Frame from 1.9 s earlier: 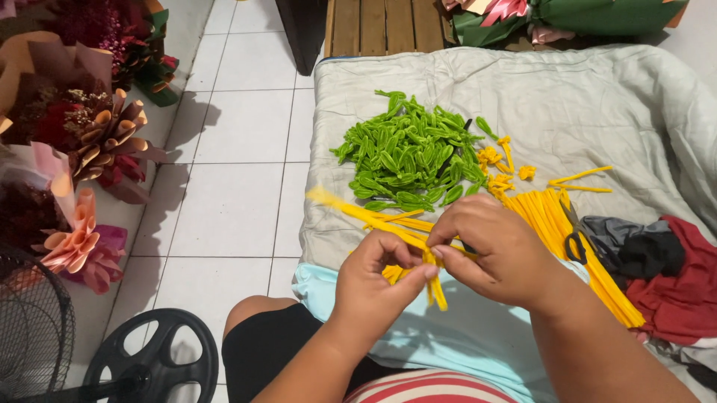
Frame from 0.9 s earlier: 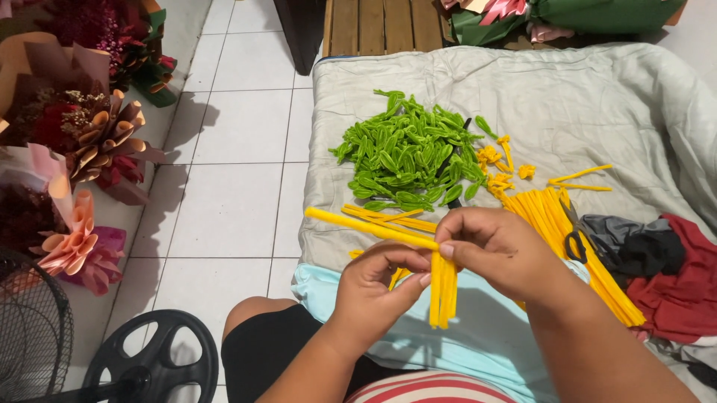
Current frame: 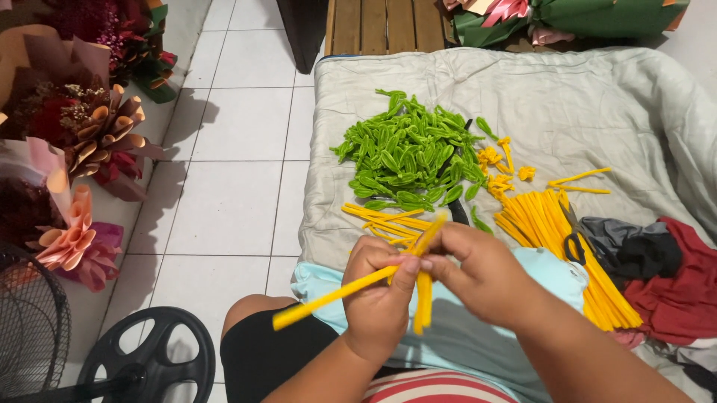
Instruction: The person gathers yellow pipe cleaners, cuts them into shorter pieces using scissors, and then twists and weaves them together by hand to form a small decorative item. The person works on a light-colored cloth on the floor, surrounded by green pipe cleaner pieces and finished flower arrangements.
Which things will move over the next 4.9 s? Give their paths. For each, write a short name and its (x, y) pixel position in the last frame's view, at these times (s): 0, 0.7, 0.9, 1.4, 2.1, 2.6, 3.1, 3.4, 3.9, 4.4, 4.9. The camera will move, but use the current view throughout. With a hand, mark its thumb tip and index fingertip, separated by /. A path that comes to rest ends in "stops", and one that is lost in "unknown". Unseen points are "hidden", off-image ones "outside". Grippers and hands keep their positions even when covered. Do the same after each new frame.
woven yellow pipe cleaner piece: (412, 264) (420, 262) (420, 258) (416, 263) (420, 244) (422, 243) (424, 242) (424, 243) (419, 231) (434, 241) (436, 243)
left hand: (410, 258)/(403, 267) (414, 268)/(419, 262) (407, 270)/(422, 253) (409, 265)/(405, 259) (421, 256)/(415, 254) (424, 251)/(432, 244) (432, 261)/(434, 265) (431, 263)/(438, 268) (422, 248)/(431, 248) (439, 268)/(445, 287) (440, 259)/(445, 291)
right hand: (423, 261)/(423, 262) (428, 262)/(432, 269) (427, 260)/(428, 263) (423, 264)/(425, 267) (426, 243)/(429, 245) (435, 244)/(437, 248) (433, 241)/(436, 242) (428, 243)/(430, 243) (450, 264)/(439, 241) (439, 246)/(437, 246) (441, 250)/(436, 240)

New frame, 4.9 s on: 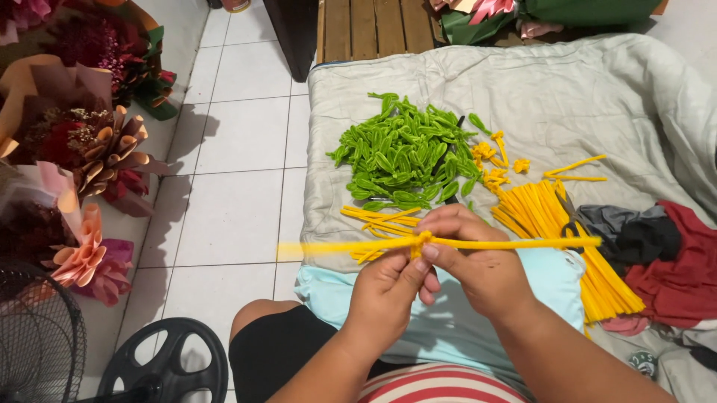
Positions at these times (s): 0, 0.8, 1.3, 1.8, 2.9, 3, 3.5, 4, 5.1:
woven yellow pipe cleaner piece: (421, 241) (421, 246) (424, 241) (419, 248) (419, 241) (419, 240) (407, 232) (398, 231) (406, 238)
left hand: (426, 257)/(434, 287) (431, 265)/(440, 287) (419, 256)/(410, 233) (413, 252)/(412, 248) (414, 247)/(411, 243) (414, 247)/(409, 245) (403, 238)/(400, 235) (406, 236)/(416, 235) (415, 248)/(409, 236)
right hand: (426, 248)/(421, 237) (428, 237)/(427, 249) (433, 241)/(431, 240) (431, 252)/(427, 247) (423, 255)/(420, 268) (424, 255)/(419, 265) (416, 260)/(408, 276) (407, 263)/(412, 290) (424, 246)/(429, 245)

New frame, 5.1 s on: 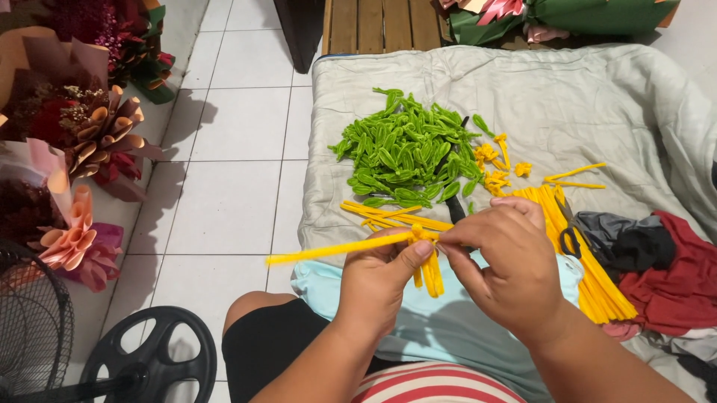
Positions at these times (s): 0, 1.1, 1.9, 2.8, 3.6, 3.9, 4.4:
woven yellow pipe cleaner piece: (420, 235) (426, 243) (430, 244) (419, 234) (431, 233) (432, 238) (451, 214)
left hand: (427, 246)/(421, 234) (434, 253)/(424, 260) (439, 256)/(427, 268) (421, 244)/(411, 231) (425, 243)/(425, 230) (427, 242)/(427, 235) (383, 280)/(374, 256)
right hand: (440, 244)/(445, 243) (450, 247)/(441, 250) (454, 246)/(442, 248) (481, 245)/(494, 224) (433, 251)/(426, 275) (428, 250)/(417, 281) (447, 226)/(426, 231)

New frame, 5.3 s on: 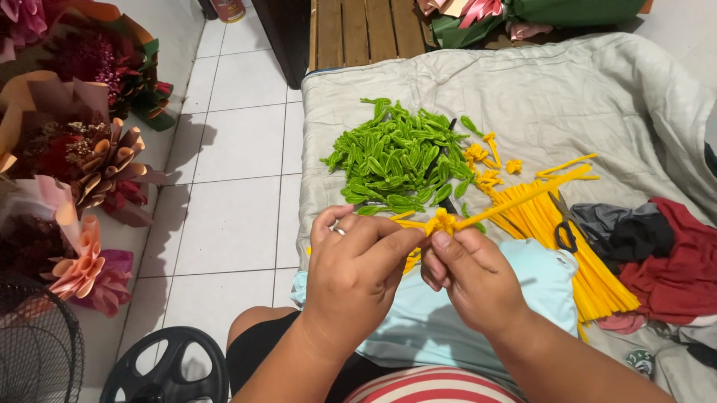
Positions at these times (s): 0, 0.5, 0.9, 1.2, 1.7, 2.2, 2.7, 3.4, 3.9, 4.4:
woven yellow pipe cleaner piece: (441, 224) (442, 225) (444, 225) (443, 229) (442, 233) (440, 236) (439, 238) (412, 244) (381, 249) (314, 243)
left hand: (399, 237)/(422, 237) (413, 243)/(424, 241) (416, 243)/(426, 242) (410, 241)/(424, 242) (415, 247)/(423, 245) (409, 246)/(417, 245) (400, 244)/(419, 249) (406, 254)/(413, 235) (385, 253)/(394, 254) (317, 240)/(322, 237)
right hand: (437, 233)/(440, 271) (439, 233)/(453, 278) (443, 241)/(441, 234) (439, 245)/(440, 244) (437, 250)/(439, 245) (438, 249)/(449, 257) (436, 256)/(448, 257) (414, 260)/(418, 257) (388, 270)/(398, 305) (392, 261)/(387, 242)

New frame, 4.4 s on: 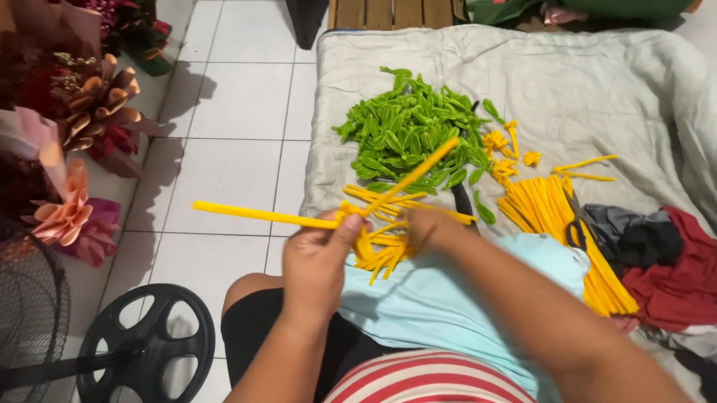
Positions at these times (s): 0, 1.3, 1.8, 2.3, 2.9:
woven yellow pipe cleaner piece: (351, 218) (394, 230) (342, 215) (372, 228) (415, 245)
short yellow pipe cleaner: hidden (430, 236) (459, 210) (453, 261) (439, 228)
left hand: (356, 215)/(359, 212) (401, 221)/(403, 228) (349, 211)/(353, 204) (375, 225)/(379, 218) (424, 250)/(430, 244)
right hand: (409, 244)/(403, 224) (425, 245)/(431, 235) (443, 196)/(430, 192) (435, 239)/(421, 223) (443, 203)/(446, 195)

